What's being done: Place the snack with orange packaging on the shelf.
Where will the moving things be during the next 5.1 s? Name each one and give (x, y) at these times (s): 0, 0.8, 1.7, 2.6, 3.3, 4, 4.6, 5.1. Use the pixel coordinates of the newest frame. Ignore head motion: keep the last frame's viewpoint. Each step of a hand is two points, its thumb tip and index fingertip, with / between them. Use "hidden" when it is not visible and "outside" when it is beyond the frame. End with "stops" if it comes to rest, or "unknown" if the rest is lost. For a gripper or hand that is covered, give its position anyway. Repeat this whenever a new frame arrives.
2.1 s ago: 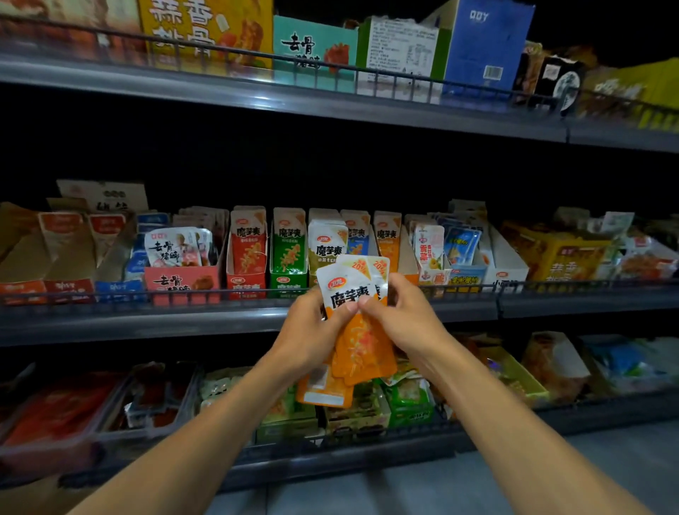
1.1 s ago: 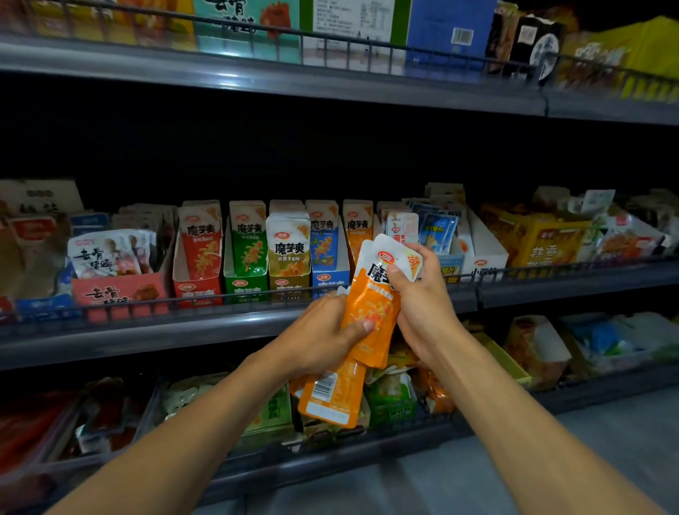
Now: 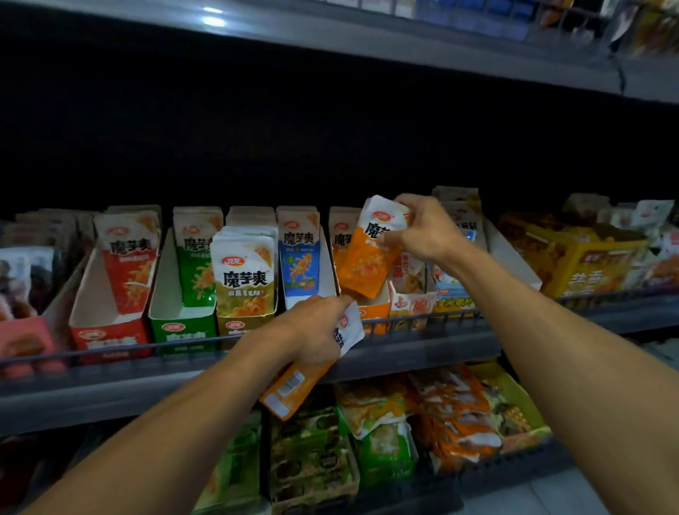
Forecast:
orange snack packets: (372, 247) (350, 256) (352, 242) (352, 242) hidden hidden hidden hidden
orange snack packets: (313, 363) (317, 362) (359, 298) (397, 251) (351, 260) (350, 259) (350, 245) (350, 245)
left hand: (343, 345)/(351, 297) (346, 346)/(348, 290) (360, 346)/(344, 306) (358, 309)/(351, 276) (352, 315)/(356, 291) (349, 317)/(350, 285) (253, 402)/(251, 367) outside
right hand: (376, 239)/(383, 221) (353, 243)/(357, 205) (380, 265)/(378, 277) (411, 238)/(415, 223) (350, 245)/(337, 215) (352, 247)/(353, 207) (270, 320)/(270, 275) outside

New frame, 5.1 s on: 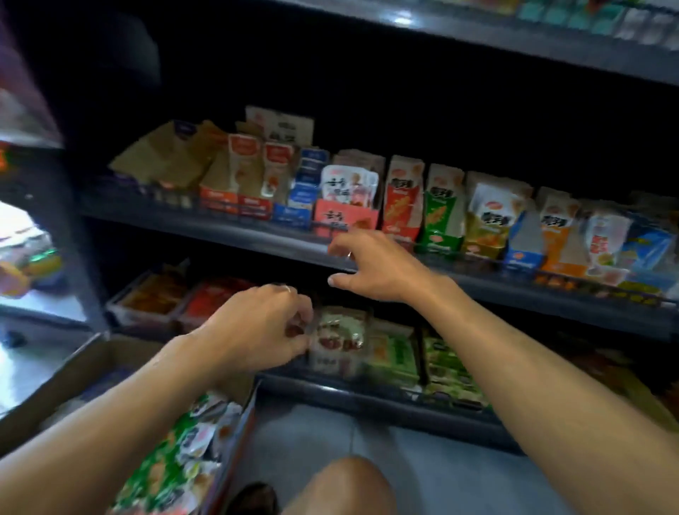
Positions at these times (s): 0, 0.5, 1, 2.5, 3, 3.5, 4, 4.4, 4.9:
orange snack packets: hidden (140, 392) (153, 400) (191, 385) (205, 356) (259, 311) (378, 282) (436, 269) (487, 301)
orange snack packets: hidden hidden hidden (174, 406) (162, 401) (221, 337) (331, 299) (424, 307) (452, 314)
left hand: (313, 337)/(313, 320) (140, 421)/(136, 413) (146, 423)/(139, 408) (171, 422)/(174, 413) (131, 395)/(144, 389) (203, 339)/(211, 337) (338, 311)/(324, 257) (422, 297)/(448, 299) (466, 290)/(469, 315)
right hand: (326, 276)/(327, 249) (182, 365)/(189, 348) (161, 401)/(163, 389) (201, 387)/(212, 388) (212, 359)/(224, 365) (262, 312)/(254, 316) (378, 281)/(369, 287) (444, 299)/(454, 280) (499, 297)/(507, 263)

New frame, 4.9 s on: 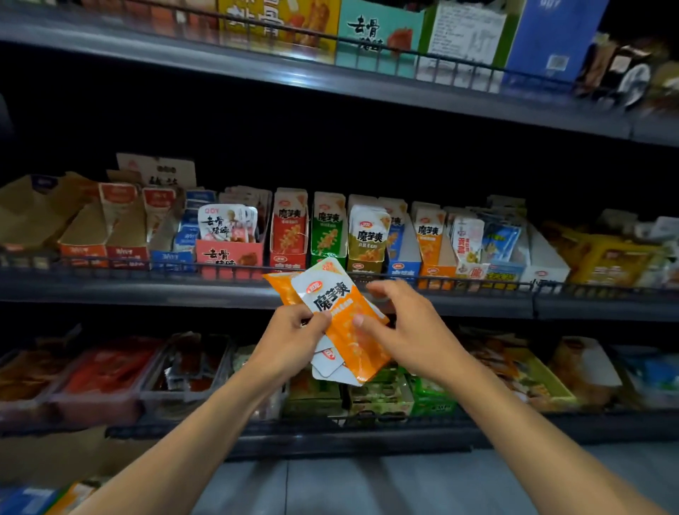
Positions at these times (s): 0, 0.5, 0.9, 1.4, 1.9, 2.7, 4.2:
orange snack packets: (344, 316) (385, 287) (397, 292) (467, 248) (441, 237) (430, 237) (443, 230)
orange snack packets: (318, 334) (344, 329) (366, 341) (395, 308) (409, 289) (408, 285) (447, 304)
left hand: (330, 309)/(334, 332) (383, 324)/(380, 326) (392, 330)/(383, 324) (401, 307)/(405, 308) (411, 291)/(415, 282) (407, 289)/(414, 259) (439, 327)/(445, 272)
right hand: (352, 311)/(363, 277) (383, 270)/(395, 252) (399, 289)/(415, 248) (475, 252)/(481, 240) (444, 239)/(448, 209) (434, 226)/(437, 199) (502, 251)/(456, 283)

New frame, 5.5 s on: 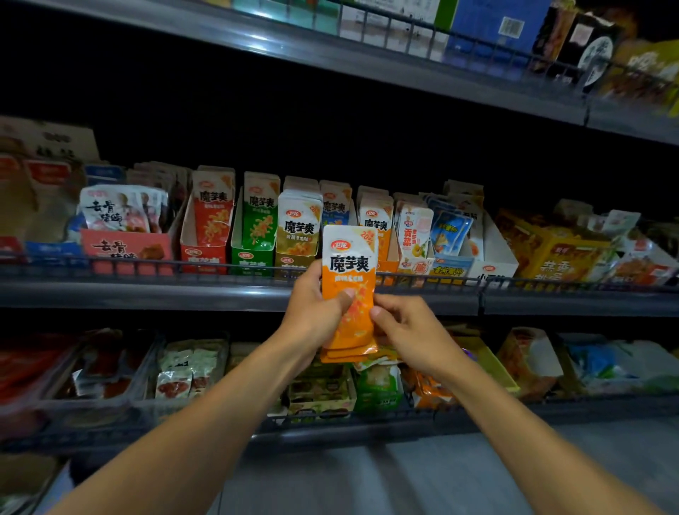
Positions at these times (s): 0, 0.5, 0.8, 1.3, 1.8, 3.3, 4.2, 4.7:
orange snack packets: (349, 289) (381, 297) (384, 302) (411, 235) (378, 234) (368, 227) stops
left hand: (352, 289)/(347, 264) (376, 311)/(356, 293) (374, 313)/(371, 302) (386, 255)/(376, 231) (367, 264)/(373, 248) (344, 285)/(343, 264) outside outside
right hand: (368, 307)/(352, 308) (396, 276)/(403, 260) (401, 281)/(416, 244) (422, 238)/(429, 220) (382, 236)/(381, 219) (349, 237)/(352, 203) outside outside

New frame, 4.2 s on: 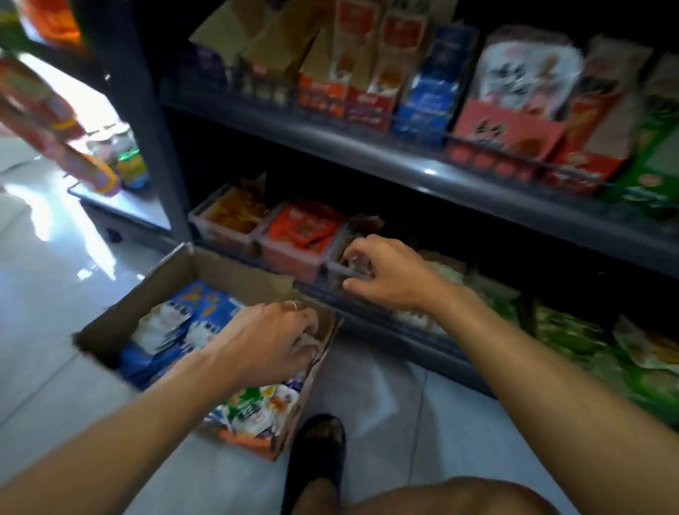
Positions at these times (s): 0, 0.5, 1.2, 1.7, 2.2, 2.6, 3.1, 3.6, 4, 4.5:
single orange snack packet: hidden (239, 328) (243, 324) (283, 287) (450, 214) (669, 215) outside outside outside outside
left hand: (320, 344)/(318, 326) (235, 364)/(240, 342) (222, 325)/(225, 328) (269, 279)/(263, 289) (436, 249)/(436, 240) (612, 243)/(626, 233) outside outside outside outside
right hand: (344, 281)/(348, 259) (256, 320)/(257, 309) (259, 322)/(250, 320) (285, 275)/(279, 277) (463, 203)/(468, 201) outside outside outside outside outside

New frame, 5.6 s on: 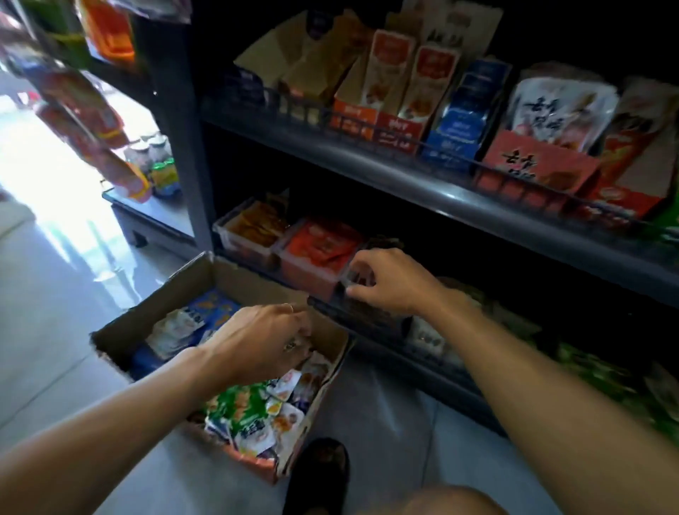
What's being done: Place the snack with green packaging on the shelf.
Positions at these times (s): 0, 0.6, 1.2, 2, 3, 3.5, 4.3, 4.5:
green snack packets: (242, 409) (242, 409) (257, 385) (257, 353) (518, 298) outside outside outside
left hand: (311, 344)/(312, 331) (247, 379)/(261, 354) (254, 379)/(263, 352) (238, 350)/(248, 345) (466, 300)/(454, 282) (659, 335)/(676, 277) outside outside
right hand: (343, 289)/(349, 273) (274, 348)/(276, 332) (289, 360)/(292, 357) (308, 316)/(317, 323) (572, 301)/(585, 248) outside outside outside

